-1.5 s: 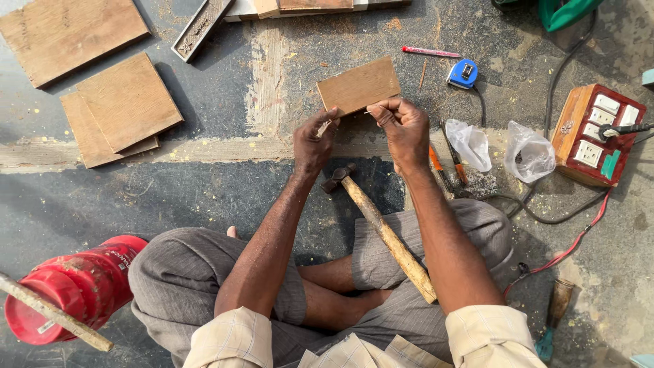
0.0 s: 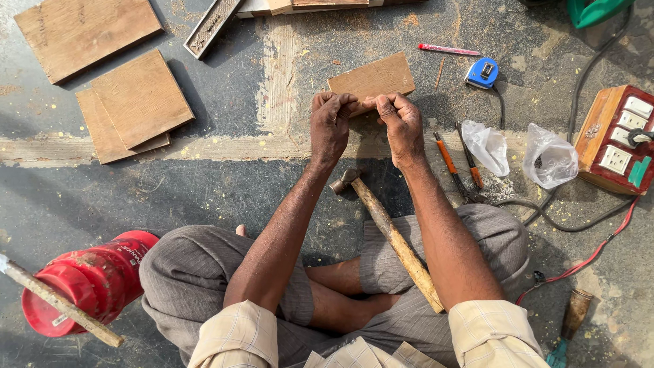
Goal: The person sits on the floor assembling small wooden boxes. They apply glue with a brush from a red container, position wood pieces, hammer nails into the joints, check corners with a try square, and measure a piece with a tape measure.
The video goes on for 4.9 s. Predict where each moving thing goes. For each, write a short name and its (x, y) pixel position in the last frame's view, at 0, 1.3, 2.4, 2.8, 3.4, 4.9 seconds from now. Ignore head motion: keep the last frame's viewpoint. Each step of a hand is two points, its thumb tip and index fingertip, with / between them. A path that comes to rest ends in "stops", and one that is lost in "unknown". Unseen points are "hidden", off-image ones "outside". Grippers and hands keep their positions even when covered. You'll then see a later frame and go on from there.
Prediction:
wooden-handled hammer: (386, 233) (407, 127) (405, 124) (408, 114) (411, 187) (402, 117)
right hand: (379, 95)/(369, 100) (406, 162)/(421, 115) (406, 136)/(410, 104) (409, 130)/(415, 97) (400, 175)/(415, 145) (411, 132)/(419, 103)

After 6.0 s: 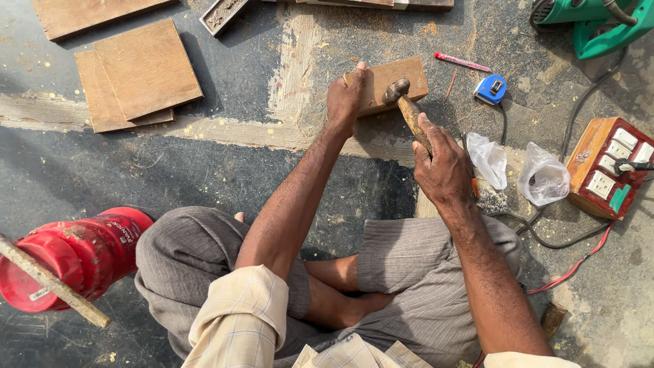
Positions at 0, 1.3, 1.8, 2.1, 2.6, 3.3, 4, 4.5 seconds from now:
L-shaped wooden box assembly: (388, 85) (389, 85) (389, 85) (388, 85) (390, 84) (389, 85) (353, 108) (329, 163)
wooden-handled hammer: (417, 123) (418, 120) (418, 119) (420, 127) (412, 130) (412, 127) (384, 236) (381, 248)
left hand: (364, 66)/(365, 86) (359, 73)/(361, 91) (359, 72)/(362, 90) (356, 71)/(360, 93) (357, 69)/(356, 96) (357, 67)/(358, 93) (326, 116)/(333, 117) (299, 163)/(311, 159)
right hand: (416, 145)/(423, 116) (420, 144)/(427, 118) (417, 141)/(425, 114) (414, 148)/(419, 122) (408, 150)/(413, 123) (412, 148)/(412, 121) (367, 195)/(378, 183) (347, 197)/(340, 159)

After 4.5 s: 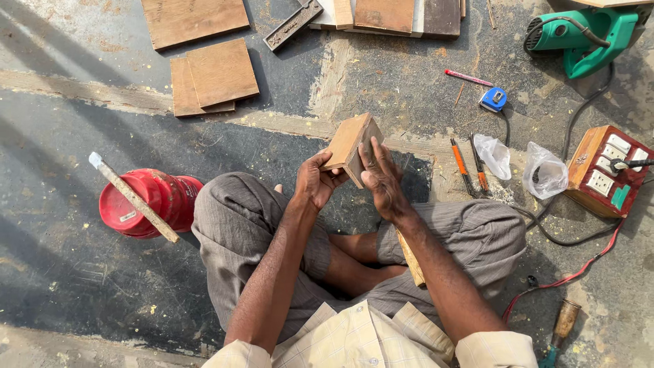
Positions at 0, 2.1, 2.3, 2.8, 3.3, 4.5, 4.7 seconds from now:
L-shaped wooden box assembly: (354, 147) (354, 111) (354, 111) (354, 111) (354, 111) (356, 118) (357, 118)
metal try square: (296, 21) (296, 21) (296, 21) (297, 23) (327, 63) (362, 89) (363, 90)
right hand: (368, 173)/(362, 146) (401, 130)/(401, 130) (402, 150)/(403, 148) (380, 142)/(384, 137) (378, 127)/(382, 122) (369, 105)/(372, 104) (362, 112)/(367, 117)

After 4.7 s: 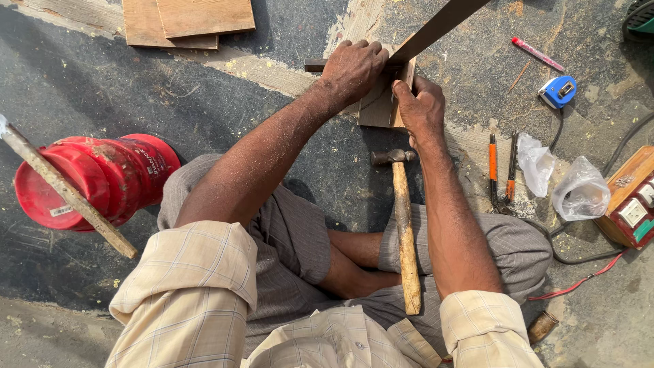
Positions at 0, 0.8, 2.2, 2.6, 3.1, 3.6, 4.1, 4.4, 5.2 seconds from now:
L-shaped wooden box assembly: (388, 94) (390, 88) (422, 70) (409, 84) (407, 73) (405, 75) (407, 76) (406, 74) (429, 70)
wooden-handled hammer: (404, 225) (404, 225) (404, 225) (404, 225) (430, 190) (457, 97) (449, 100) (460, 124) (409, 204)
metal try square: (404, 53) (422, 52) (289, 18) (286, 30) stops
left hand: (378, 67)/(378, 57) (375, 69)/(376, 60) (315, 85)/(307, 77) (382, 57)/(381, 70) (391, 55)/(377, 60) (392, 55)/(371, 61) (393, 55)/(373, 60) (392, 56)/(377, 65) (399, 65)/(388, 68)
right hand: (394, 84)/(397, 89) (394, 88)/(396, 94) (422, 83)/(417, 61) (401, 102)/(391, 79) (411, 181)/(427, 146) (442, 114)/(458, 85) (440, 112)/(453, 84) (444, 128)/(462, 99) (393, 184)/(410, 153)

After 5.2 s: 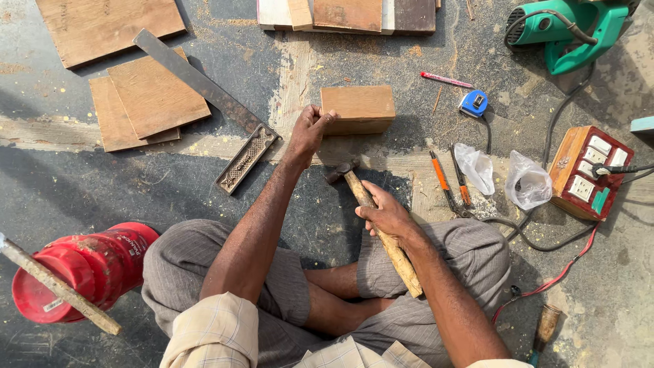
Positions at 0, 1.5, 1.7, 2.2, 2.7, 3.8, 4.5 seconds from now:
L-shaped wooden box assembly: (358, 108) (355, 92) (354, 91) (352, 110) (377, 148) (338, 130) (345, 132)
wooden-handled hammer: (377, 225) (364, 127) (371, 123) (378, 236) stops
metal try square: (231, 108) (231, 108) (231, 108) (231, 108) (233, 109) (348, 125) (357, 110)
left hand: (334, 110)/(328, 114) (332, 102)/(324, 85) (332, 101)/(324, 84) (336, 106)/(325, 106) (265, 144)/(240, 134) (320, 140)/(317, 134) (332, 129)/(329, 126)
right hand: (360, 210)/(369, 179) (368, 149)/(369, 120) (370, 144)/(372, 115) (364, 195)/(385, 174) (393, 153)/(374, 140) (353, 119)/(344, 127) (360, 118)/(351, 124)

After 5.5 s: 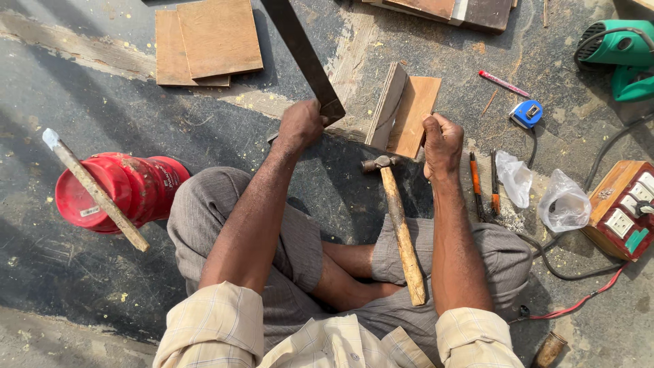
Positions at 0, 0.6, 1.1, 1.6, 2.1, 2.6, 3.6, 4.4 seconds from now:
L-shaped wooden box assembly: (404, 112) (369, 165) (371, 170) (367, 180) (358, 126) (349, 120) stops
wooden-handled hammer: (399, 225) (399, 225) (399, 225) (399, 225) (408, 221) (388, 212) stops
metal try square: (315, 80) (293, 86) stops
wooden glue brush stick: (95, 190) (95, 190) (95, 190) (95, 190) (95, 190) (95, 190) (98, 171) (167, 147)
red glue container lid: (91, 194) (91, 194) (91, 194) (91, 194) (91, 194) (91, 194) (63, 171) (86, 161)
left hand: (328, 120)/(319, 115) (357, 144)/(360, 122) (362, 148)/(367, 133) (362, 143)/(369, 135) (362, 97)/(352, 84) (138, 156)/(136, 147) (35, 182)/(54, 158) (73, 179)/(68, 156)
right hand: (423, 113)/(423, 133) (392, 172)/(399, 153) (359, 222)/(367, 215) (383, 194)/(391, 195) (394, 206)/(417, 175) (349, 201)/(351, 182) (163, 163)/(168, 151) (221, 131)/(225, 128)

